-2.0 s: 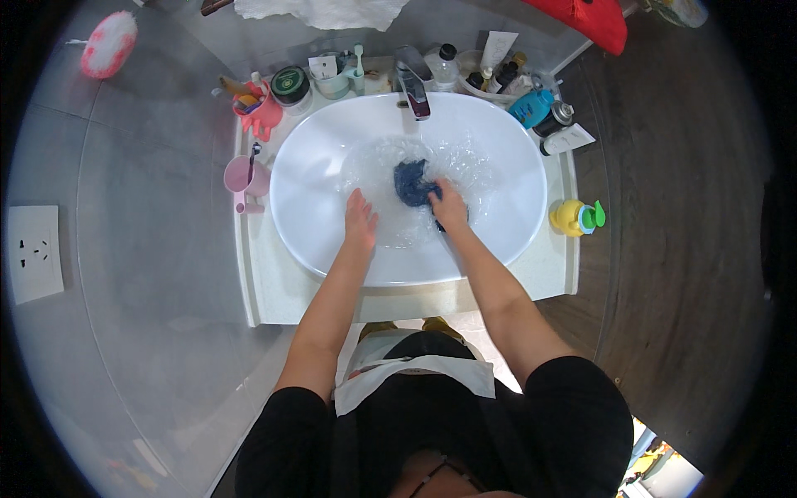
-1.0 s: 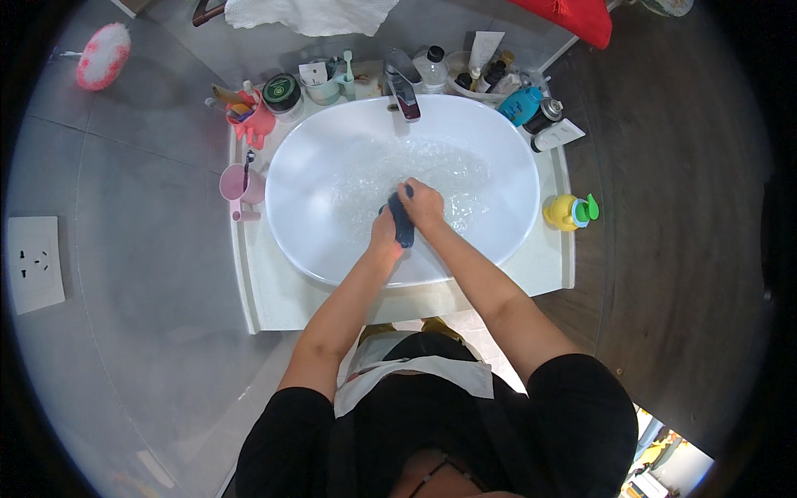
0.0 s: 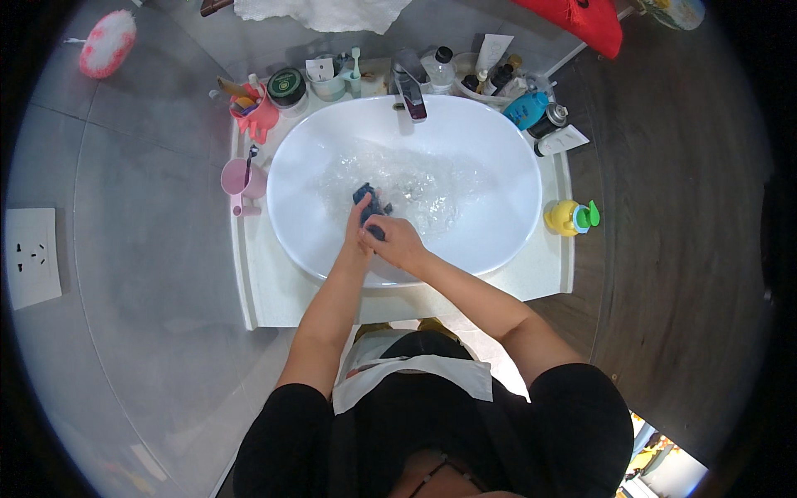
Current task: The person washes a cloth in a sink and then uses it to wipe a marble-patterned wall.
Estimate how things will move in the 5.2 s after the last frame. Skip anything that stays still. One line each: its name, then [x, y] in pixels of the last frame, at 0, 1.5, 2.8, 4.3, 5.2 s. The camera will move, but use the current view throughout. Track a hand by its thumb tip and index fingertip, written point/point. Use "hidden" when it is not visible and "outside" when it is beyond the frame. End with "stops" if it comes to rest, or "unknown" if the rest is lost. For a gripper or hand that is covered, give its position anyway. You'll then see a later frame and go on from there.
blue cloth: [371, 210] [387, 221] [396, 201] [392, 213] [390, 192]
left hand: [367, 194]/[377, 197] [368, 190]/[376, 197] [354, 209]/[351, 193] [379, 189]/[395, 190] [365, 186]/[381, 187]
right hand: [361, 234]/[368, 230] [387, 212]/[399, 213] [421, 204]/[427, 187] [393, 187]/[397, 186] [403, 206]/[409, 193]

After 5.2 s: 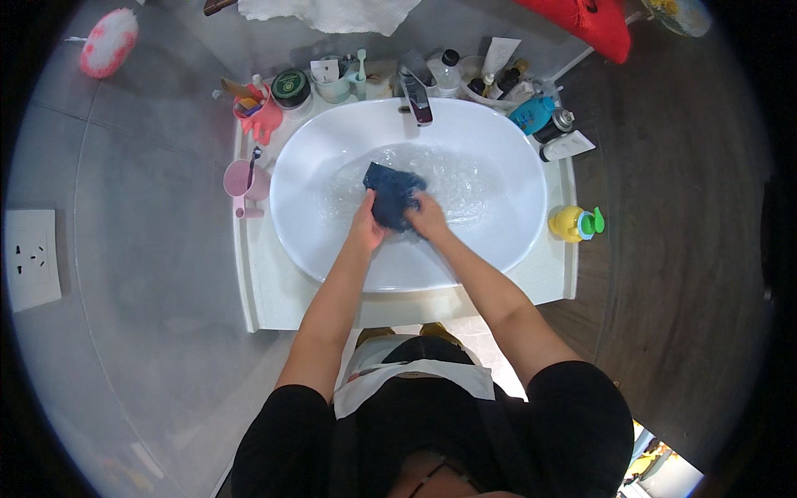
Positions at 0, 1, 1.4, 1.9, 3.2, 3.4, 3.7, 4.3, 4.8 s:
blue cloth: [394, 195] [403, 199] [400, 210] [424, 191] [403, 217] [396, 208] [404, 220] [417, 192] [415, 196]
left hand: [368, 188]/[384, 190] [355, 197]/[356, 190] [340, 199]/[341, 191] [346, 201]/[349, 199] [387, 199]/[393, 196] [364, 207]/[367, 204] [371, 208]/[375, 209] [352, 170]/[387, 163] [427, 207]/[428, 171]
right hand: [406, 209]/[412, 197] [439, 208]/[440, 177] [406, 218]/[405, 198] [450, 181]/[456, 170] [412, 200]/[416, 194] [415, 224]/[423, 206] [420, 226]/[419, 206] [447, 200]/[442, 185] [426, 173]/[424, 161]

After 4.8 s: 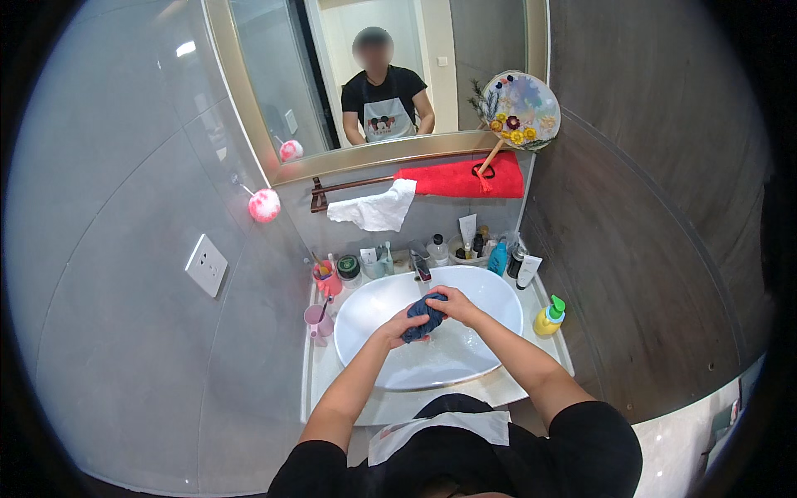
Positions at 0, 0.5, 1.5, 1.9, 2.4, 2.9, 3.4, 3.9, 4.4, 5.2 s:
blue cloth: [423, 317] [444, 328] [431, 334] [432, 325] [430, 327] [431, 331] [421, 334] [431, 341] [432, 332] [419, 339]
left hand: [428, 318]/[431, 305] [425, 340]/[436, 313] [440, 341]/[438, 338] [423, 332]/[423, 321] [419, 325]/[422, 318] [422, 340]/[423, 325] [429, 326]/[431, 334] [442, 347]/[436, 351] [425, 337]/[421, 331] [412, 333]/[410, 329]
right hand: [427, 302]/[427, 298] [445, 316]/[443, 321] [445, 322]/[439, 315] [436, 333]/[442, 326] [424, 342]/[435, 338] [433, 345]/[434, 333] [440, 326]/[423, 314] [441, 328]/[438, 325] [440, 333]/[440, 330] [411, 351]/[423, 349]

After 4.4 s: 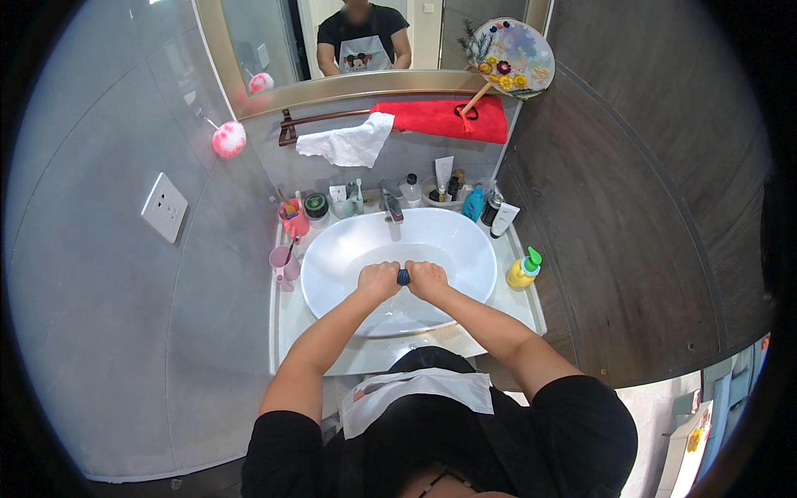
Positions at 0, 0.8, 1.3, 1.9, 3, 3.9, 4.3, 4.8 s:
blue cloth: [403, 276] [390, 283] [395, 292] [445, 333] [655, 454] hidden hidden hidden
left hand: [396, 281]/[392, 275] [382, 276]/[380, 272] [388, 281]/[387, 278] [447, 350]/[432, 329] [667, 432]/[667, 432] unknown
right hand: [412, 277]/[412, 274] [382, 295]/[395, 294] [386, 299]/[396, 302] [507, 365]/[503, 356] [654, 466]/[656, 464] unknown

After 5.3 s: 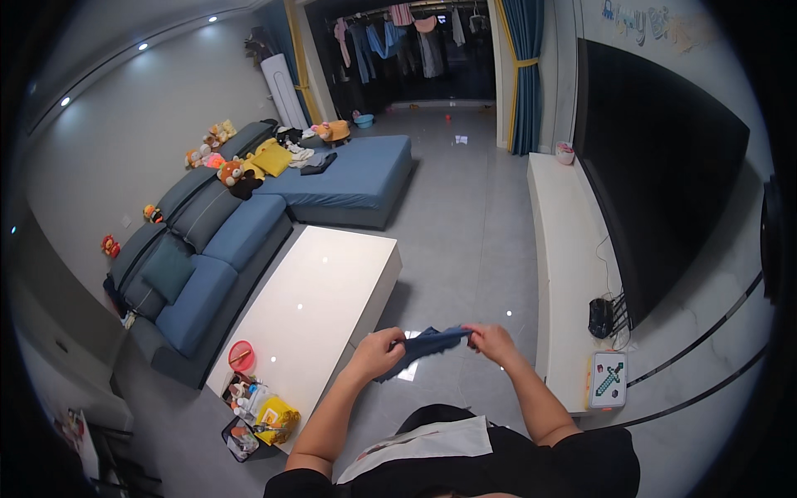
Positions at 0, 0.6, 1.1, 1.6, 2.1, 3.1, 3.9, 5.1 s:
blue cloth: [421, 345] [453, 214] [478, 164] [489, 124] [505, 106] [560, 78] [581, 42] [585, 50]
left hand: [403, 347]/[404, 342] [427, 214]/[428, 209] [459, 160]/[460, 158] [469, 125]/[469, 124] [491, 103]/[492, 103] [555, 73]/[556, 71] [582, 40]/[576, 30] [586, 50]/[582, 40]
right hand: [473, 337]/[463, 332] [488, 196]/[485, 191] [506, 160]/[504, 155] [506, 125]/[505, 123] [520, 106]/[520, 104] [571, 79]/[575, 76] [585, 41]/[583, 33] [588, 49]/[589, 43]

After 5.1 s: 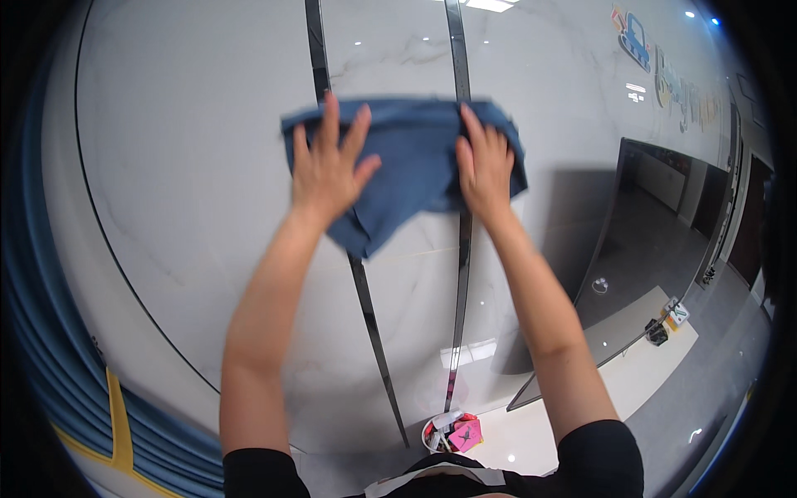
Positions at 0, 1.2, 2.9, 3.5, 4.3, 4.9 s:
blue cloth: [405, 159] [478, 233] [450, 395] [411, 352] [340, 193] [345, 125]
left hand: [369, 161]/[360, 112] [465, 199]/[470, 155] [417, 403]/[431, 392] [374, 372]/[381, 349] [321, 212]/[284, 151] [325, 135]/[289, 93]
right hand: [454, 145]/[464, 112] [543, 156]/[557, 130] [474, 382]/[497, 367] [443, 336]/[464, 312] [376, 208]/[386, 160] [392, 102]/[411, 69]

